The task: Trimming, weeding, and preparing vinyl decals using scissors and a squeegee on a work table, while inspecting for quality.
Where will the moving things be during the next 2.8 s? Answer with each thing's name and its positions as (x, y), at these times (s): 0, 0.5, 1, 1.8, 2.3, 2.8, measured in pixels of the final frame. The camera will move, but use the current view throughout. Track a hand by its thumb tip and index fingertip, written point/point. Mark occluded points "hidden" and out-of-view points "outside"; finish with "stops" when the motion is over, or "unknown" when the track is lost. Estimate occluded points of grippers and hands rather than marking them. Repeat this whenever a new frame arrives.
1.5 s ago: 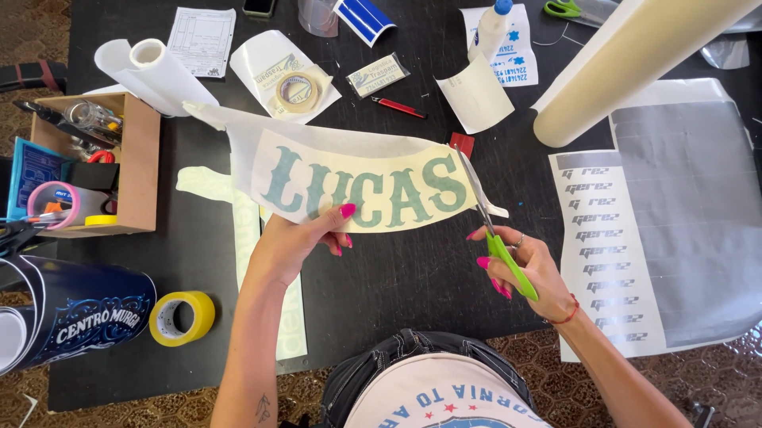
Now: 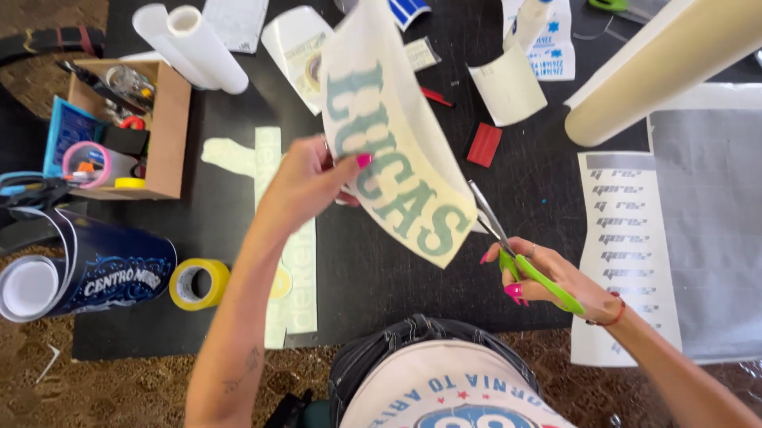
LUCAS vinyl decal sheet: (383, 149) (413, 162) (403, 160) (412, 175) (415, 180) (419, 195)
green-handled scissors: (510, 252) (500, 258) (493, 258) (482, 263) (481, 269) (487, 272)
left hand: (371, 158)/(373, 156) (374, 169)/(382, 156) (376, 168)/(383, 155) (386, 176)/(395, 163) (386, 186)/(391, 174) (395, 196)/(402, 206)
right hand: (509, 289)/(489, 261) (509, 300)/(484, 269) (509, 298)/(483, 270) (479, 296)/(467, 274) (465, 298)/(465, 284) (473, 284)/(457, 250)

